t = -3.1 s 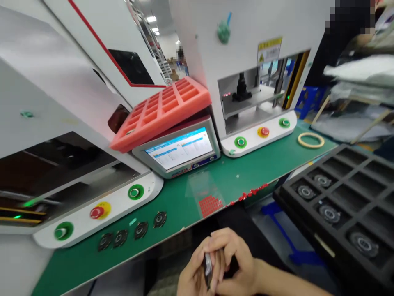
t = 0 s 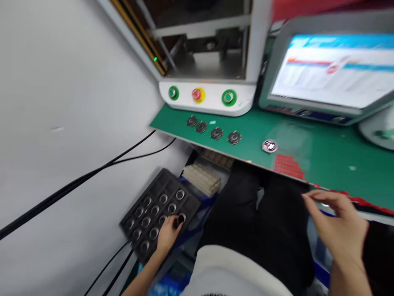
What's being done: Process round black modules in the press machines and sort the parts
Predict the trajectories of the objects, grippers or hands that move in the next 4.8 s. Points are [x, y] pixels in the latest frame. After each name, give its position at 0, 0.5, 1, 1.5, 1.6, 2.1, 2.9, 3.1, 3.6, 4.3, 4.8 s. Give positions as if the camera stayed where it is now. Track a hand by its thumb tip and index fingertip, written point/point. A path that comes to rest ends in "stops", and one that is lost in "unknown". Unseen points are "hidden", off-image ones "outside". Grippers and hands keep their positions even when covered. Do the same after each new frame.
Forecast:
round black watch module with silver rim: [180, 220] [181, 215] [204, 192] [294, 223] [294, 225] [297, 229] [270, 207] [268, 209] [269, 209] [272, 213] [275, 218]
small red square sticker: [302, 195] [309, 198] [302, 202] [304, 235] [304, 238] [301, 238] [269, 201] [266, 202] [267, 202] [272, 213] hidden
left hand: [182, 220]/[180, 218] [182, 217]/[181, 210] [208, 197]/[203, 186] [287, 235]/[302, 209] [288, 237]/[302, 209] [287, 236]/[306, 214] [271, 204]/[282, 206] [269, 205]/[280, 209] [267, 205]/[277, 210] [271, 215]/[280, 217] [275, 222]/[286, 216]
right hand: [308, 196]/[316, 198] [311, 198]/[317, 203] [306, 201]/[320, 210] [306, 235]/[327, 239] [305, 237]/[328, 241] [306, 236]/[325, 239] [311, 222]/[321, 230] [305, 223]/[316, 232] [292, 219]/[300, 228] [280, 218]/[281, 207] [275, 220]/[279, 211]

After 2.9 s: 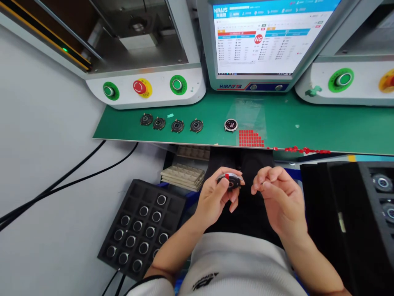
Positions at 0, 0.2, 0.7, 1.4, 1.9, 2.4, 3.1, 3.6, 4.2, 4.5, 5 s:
round black watch module with silver rim: [229, 181] [228, 184] [229, 184] [231, 186] [236, 189] [244, 186] [259, 195] [252, 199] [249, 197] [249, 183] [258, 163]
small red square sticker: [227, 176] [225, 178] [227, 177] [231, 185] hidden hidden hidden hidden hidden hidden hidden
left hand: [228, 178]/[240, 177] [227, 180]/[239, 180] [227, 180]/[237, 182] [231, 188]/[239, 186] [238, 193]/[245, 184] [245, 187]/[251, 178] [259, 196]/[267, 192] [249, 182]/[255, 199] [247, 183]/[254, 193] [248, 170]/[255, 186] [234, 129]/[234, 122]
right hand: [262, 181]/[271, 184] [258, 184]/[267, 188] [248, 185]/[255, 189] [239, 188]/[237, 177] [236, 191]/[236, 182] [245, 186]/[245, 179] [260, 190]/[259, 190] [245, 215]/[269, 184] [239, 219]/[263, 193] [239, 201]/[262, 179] [252, 174]/[269, 168]

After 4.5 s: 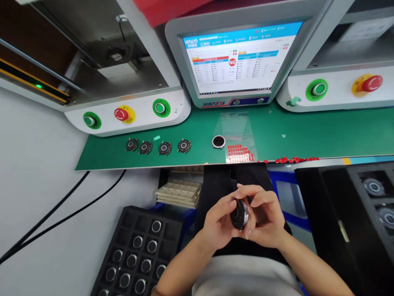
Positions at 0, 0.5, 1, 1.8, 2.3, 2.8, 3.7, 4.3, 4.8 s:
round black watch module with silver rim: [239, 214] [250, 183] [250, 183] [251, 132] stops
round black watch module with silver rim: [115, 55] [115, 55] [115, 55] [115, 55] [115, 55] [114, 50] [195, 200] [230, 245] [240, 249]
left hand: [238, 199]/[247, 215] [222, 146]/[222, 140] [221, 144]/[221, 138] [223, 140]/[224, 132] [146, 88]/[150, 87] [109, 35]/[104, 47] [193, 197]/[197, 186] [231, 246]/[243, 239] [238, 252]/[254, 246]
right hand: [233, 232]/[252, 208] [245, 195]/[261, 187] [247, 194]/[260, 188] [246, 141]/[245, 129] [257, 115]/[260, 121] [256, 114]/[260, 122] [236, 155]/[237, 155] [248, 244]/[262, 264] [253, 243]/[266, 246]

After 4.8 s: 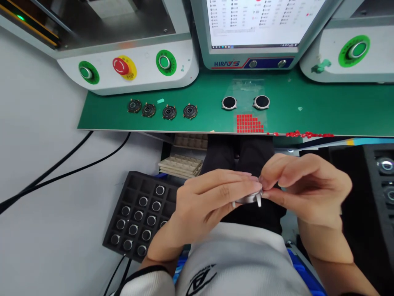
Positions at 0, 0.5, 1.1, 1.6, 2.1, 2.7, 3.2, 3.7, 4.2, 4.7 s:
round black watch module with silver rim: [247, 197] [246, 196] [244, 193] [237, 190] [228, 173] [173, 197] [173, 197] [172, 194] [175, 193] hidden
small red square sticker: hidden hidden hidden [252, 188] [257, 190] [248, 174] [261, 170] hidden hidden hidden
left hand: [244, 200]/[266, 190] [244, 198]/[262, 188] [246, 196]/[262, 183] [239, 194]/[251, 179] [233, 174]/[236, 163] [175, 198]/[175, 199] [175, 201]/[174, 198] [170, 198]/[173, 192] [177, 188]/[180, 186] [185, 178]/[190, 177]
right hand: [260, 194]/[279, 191] [260, 195]/[279, 200] [260, 194]/[276, 203] [258, 196]/[280, 220] [254, 200]/[276, 224] [248, 180]/[264, 193] [262, 171]/[280, 176] [329, 134]/[335, 147] [289, 135]/[297, 144] [286, 129]/[291, 141]

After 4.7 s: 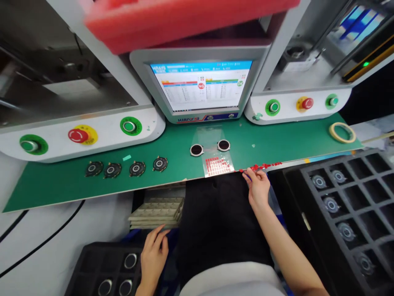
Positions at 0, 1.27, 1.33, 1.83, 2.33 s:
round black watch module with silver rim: [196, 150] [196, 150] [197, 151] [198, 161] [177, 187]
round black watch module with silver rim: [296, 53] [325, 24] [334, 36] [266, 146] [269, 143]
left hand: [164, 235]/[169, 231] [196, 154]/[197, 143] [198, 154]/[199, 143] [195, 158]/[202, 155] [192, 186]/[183, 186]
right hand: [248, 167]/[256, 174] [319, 31]/[326, 22] [325, 46]/[334, 28] [266, 151]/[261, 147] [225, 155]/[218, 152]

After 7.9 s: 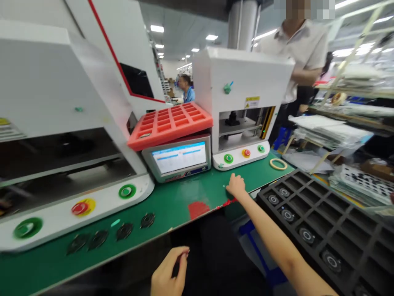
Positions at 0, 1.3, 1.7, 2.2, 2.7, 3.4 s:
right hand: [227, 183]/[231, 178] [210, 239]/[214, 234] [214, 241]/[219, 239] [213, 243]/[214, 233] [216, 242]/[220, 242] [214, 245]/[214, 238]

